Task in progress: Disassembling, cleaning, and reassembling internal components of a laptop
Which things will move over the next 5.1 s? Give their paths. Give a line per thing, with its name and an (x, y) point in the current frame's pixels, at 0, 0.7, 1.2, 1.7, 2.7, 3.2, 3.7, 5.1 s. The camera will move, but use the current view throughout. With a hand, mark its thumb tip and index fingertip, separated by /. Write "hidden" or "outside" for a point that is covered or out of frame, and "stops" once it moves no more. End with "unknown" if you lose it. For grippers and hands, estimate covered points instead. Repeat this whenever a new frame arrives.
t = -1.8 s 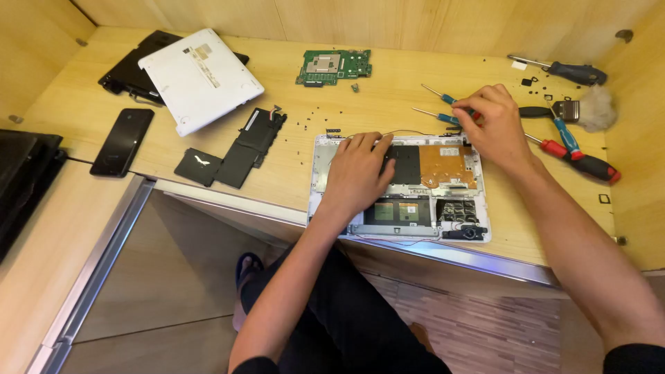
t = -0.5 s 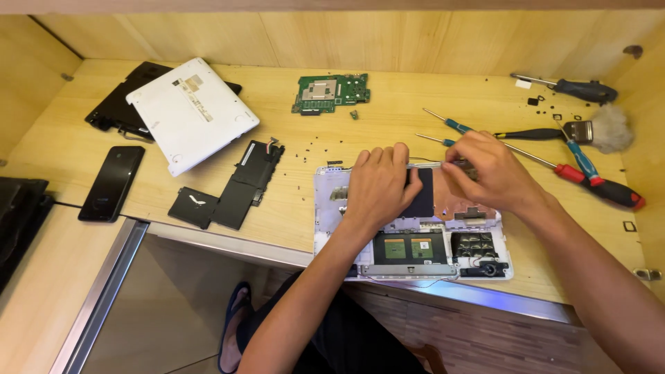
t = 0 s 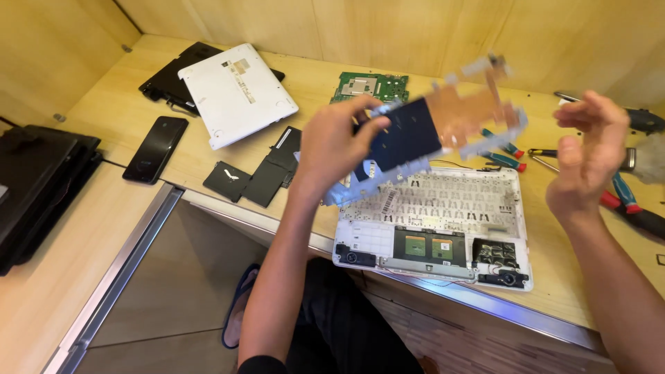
metal backplate with black and copper film: (410, 135) (266, 139) (262, 148) stops
large red and black screwdriver: (621, 206) (621, 206) (621, 206) (618, 207) (493, 201) (413, 164) (423, 173) (426, 199)
left hand: (387, 119)/(383, 111) (252, 132)/(243, 122) (328, 156)/(310, 130) (329, 183)/(339, 179) (388, 196)/(381, 164) (400, 207)/(408, 207) (402, 214)/(409, 213) (406, 228)/(411, 226)
right hand: (571, 136)/(587, 98) (518, 146)/(509, 143) (602, 138)/(593, 134) (605, 193)/(617, 198) (506, 210)/(485, 195) (443, 181)/(431, 125) (406, 205)/(405, 188) (408, 221)/(400, 217)

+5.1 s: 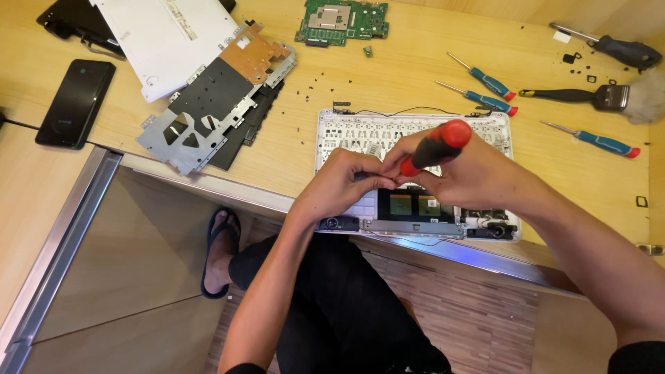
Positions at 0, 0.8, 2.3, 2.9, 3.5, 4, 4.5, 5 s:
large red and black screwdriver: (428, 154) (407, 162) (379, 122) (436, 149) (466, 150) (492, 98) (483, 103) (490, 104)
left hand: (393, 186)/(398, 183) (398, 182)/(397, 180) (397, 189)/(375, 177) (390, 190)/(395, 185) (392, 187)/(390, 173) (381, 190)/(374, 189) (382, 190)/(380, 186) (336, 152)/(333, 149)
right hand: (398, 178)/(388, 174) (404, 155)/(431, 151) (423, 151)/(429, 129) (391, 186)/(398, 161) (394, 173)/(402, 163) (431, 117)/(443, 118) (420, 125)/(433, 126) (430, 120)/(440, 126)

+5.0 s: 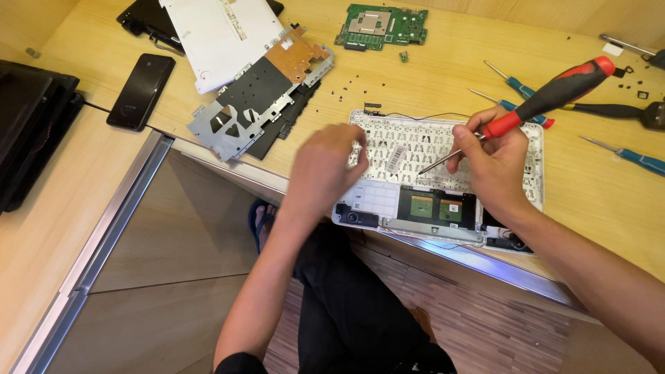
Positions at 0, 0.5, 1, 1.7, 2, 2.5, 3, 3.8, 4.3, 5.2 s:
large red and black screwdriver: (519, 114) (511, 108) (494, 126) (488, 134) (495, 147) (486, 136) (497, 144) (497, 108) (542, 87) (571, 88)
left hand: (364, 151)/(361, 148) (308, 134)/(311, 131) (443, 182)/(452, 174) (443, 181)/(450, 181) (446, 190)/(452, 194) (461, 197)/(427, 190) (465, 193)/(433, 188) (454, 176)/(459, 163) (425, 189)/(432, 193) (416, 189)/(428, 197)
right hand: (458, 127)/(468, 133) (456, 124)/(463, 128) (442, 168)/(452, 171) (443, 180)/(450, 176) (446, 187)/(456, 189) (438, 180)/(459, 166) (437, 177)/(461, 168) (457, 160)/(462, 139) (489, 138)/(502, 106) (517, 131)/(538, 103)

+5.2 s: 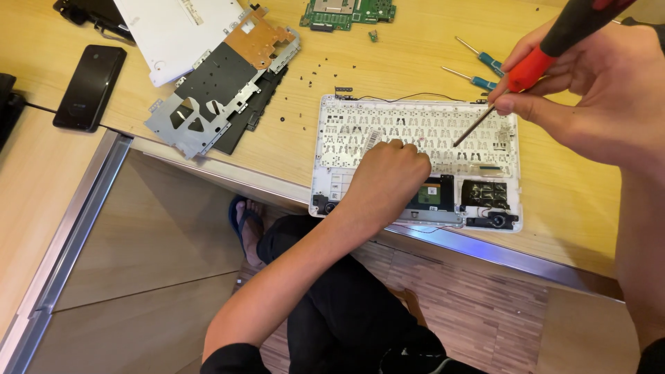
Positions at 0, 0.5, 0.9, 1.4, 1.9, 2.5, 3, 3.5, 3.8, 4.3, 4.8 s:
large red and black screwdriver: (542, 57) (528, 89) (546, 79) (477, 112) (485, 108) (505, 128) (496, 118) (516, 123) (509, 127) (508, 125) (552, 103)
left hand: (394, 173)/(406, 180) (270, 148)/(266, 150) (268, 131)/(268, 125) (470, 163)/(464, 164) (452, 164)/(458, 162) (460, 166)/(479, 159) (477, 170)/(451, 167) (487, 175)/(464, 166) (472, 174)/(474, 169) (471, 172)/(479, 168) (449, 183)/(449, 176)
right hand: (491, 105)/(511, 75) (475, 135)/(489, 115) (485, 105)/(498, 92) (474, 152)/(480, 132) (466, 130)/(476, 103) (491, 153)/(485, 130) (464, 156)/(483, 132) (464, 160)/(480, 125) (481, 166)/(477, 117) (492, 149)/(479, 112) (510, 122)/(552, 88)

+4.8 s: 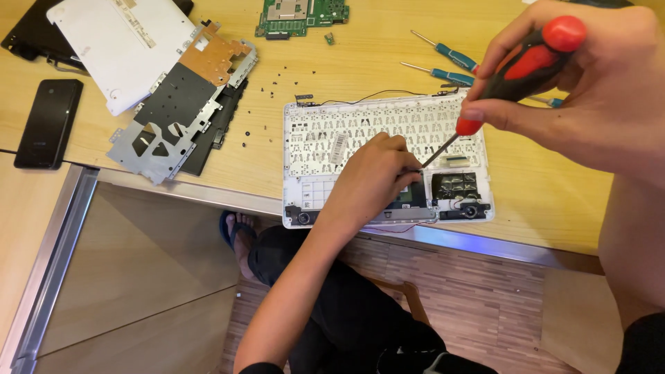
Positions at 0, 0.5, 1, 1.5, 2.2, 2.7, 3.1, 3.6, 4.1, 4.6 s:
large red and black screwdriver: (494, 93) (588, 98) (545, 114) (516, 145) (520, 169) stops
laptop touchpad module: (405, 195) (405, 195) (405, 195) (405, 195) (389, 195) (387, 189) (333, 125) (296, 130) (326, 99) (395, 187)
black-handled cleaning brush: (548, 73) (548, 73) (548, 73) (548, 73) (548, 73) (548, 73) (548, 73) (620, 27) (297, 209) (305, 212)
left hand: (419, 178)/(418, 171) (278, 135)/(275, 135) (258, 179)/(254, 156) (388, 210)/(362, 176) (382, 204)/(360, 182) (377, 194)/(369, 167) (324, 132)/(331, 117) (289, 139)/(296, 108) (272, 86)/(313, 37) (317, 101)/(377, 84)
right hand: (455, 117)/(490, 80) (558, 8)/(579, 20) (490, 121)/(532, 96) (489, 142)/(499, 122) (403, 211)/(401, 178) (397, 178)/(397, 169) (559, 39)/(554, 36) (619, 11)/outside (323, 140)/(324, 144) (355, 108)/(357, 113)

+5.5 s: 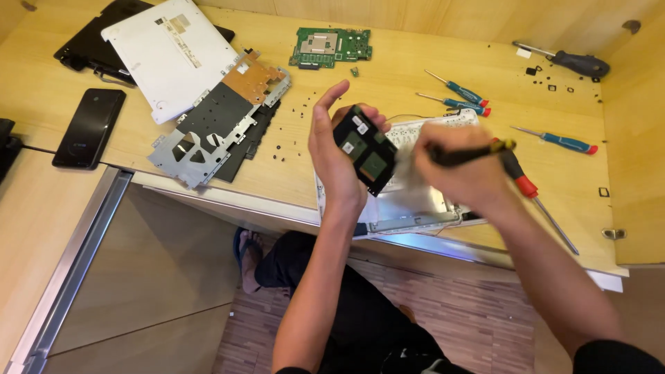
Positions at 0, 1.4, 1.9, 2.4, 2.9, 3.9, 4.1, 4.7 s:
laptop touchpad module: (366, 150) (262, 113) (237, 111) (344, 146) (361, 194) (351, 226) (321, 192) (357, 148)
black-handled cleaning brush: (445, 158) (486, 123) (491, 135) (494, 180) (427, 272) (534, 339) (659, 342) (627, 213)
left hand: (320, 107)/(346, 87) (286, 140)/(288, 143) (261, 105)/(255, 98) (325, 128)/(316, 98) (334, 167)/(360, 135) (344, 217)/(362, 182) (321, 173)/(331, 143) (368, 126)/(377, 107)
right hand: (419, 151)/(423, 156) (482, 89)/(481, 89) (472, 96)/(473, 93) (440, 140)/(431, 130) (376, 221)/(381, 228) (467, 294)/(468, 265) (555, 275)/(565, 252) (492, 173)/(492, 149)

